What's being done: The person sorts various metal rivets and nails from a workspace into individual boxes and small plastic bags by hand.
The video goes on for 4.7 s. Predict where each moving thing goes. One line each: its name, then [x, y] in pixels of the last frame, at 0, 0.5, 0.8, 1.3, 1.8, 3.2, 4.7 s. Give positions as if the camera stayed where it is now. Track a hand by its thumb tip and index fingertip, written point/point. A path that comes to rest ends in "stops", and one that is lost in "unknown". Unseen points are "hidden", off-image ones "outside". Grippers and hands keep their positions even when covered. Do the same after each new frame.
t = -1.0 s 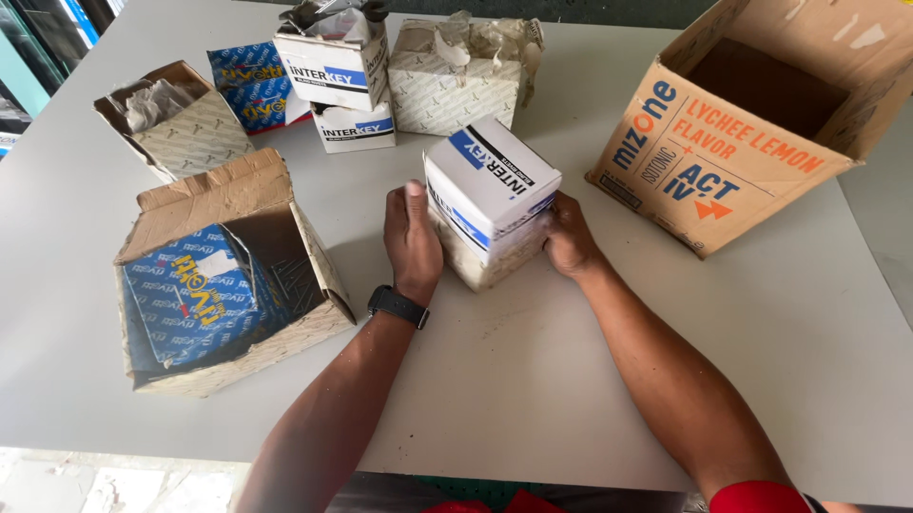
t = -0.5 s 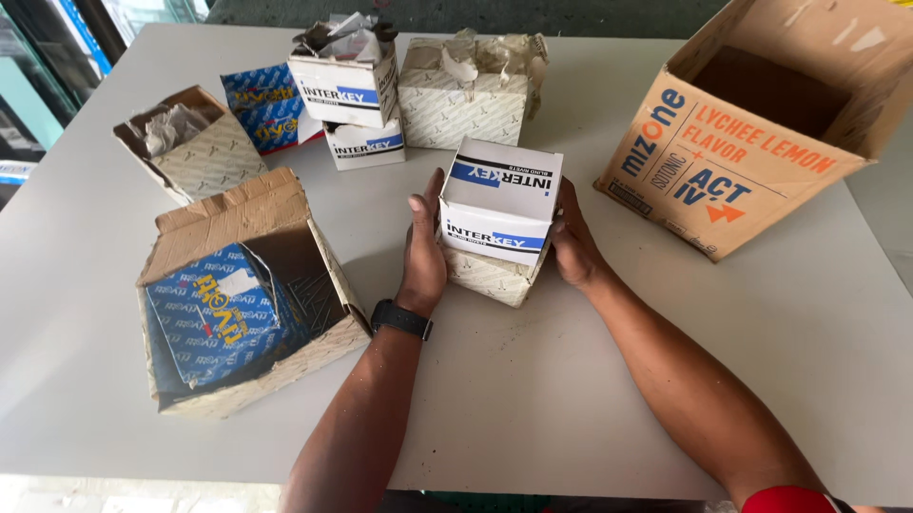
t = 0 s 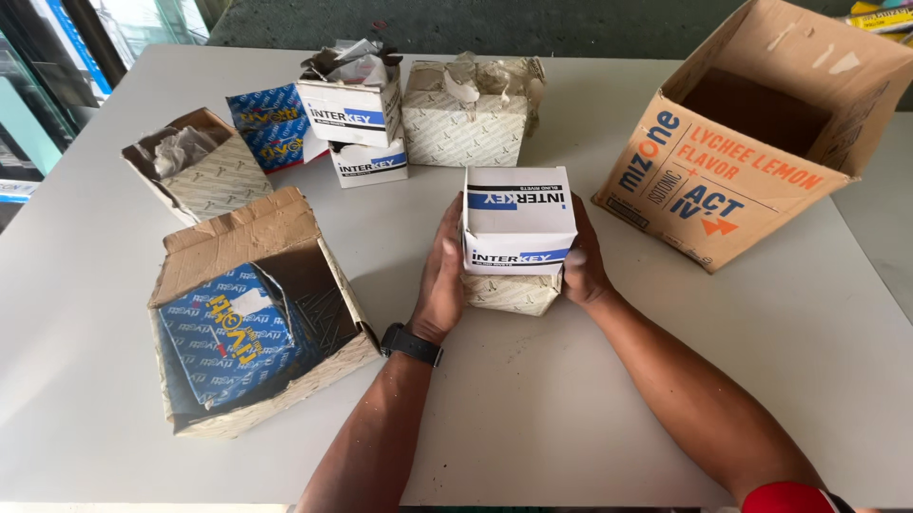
left hand: [444, 237]/[461, 193] [469, 241]/[465, 192] [471, 241]/[469, 191] [486, 246]/[470, 189] [487, 251]/[471, 194] [501, 262]/[477, 198] [450, 226]/[472, 199]
right hand: [578, 259]/[552, 183] [553, 272]/[548, 192] [552, 271]/[545, 196] [529, 305]/[543, 201] [528, 290]/[545, 207] [526, 320]/[538, 211] [518, 312]/[532, 213]

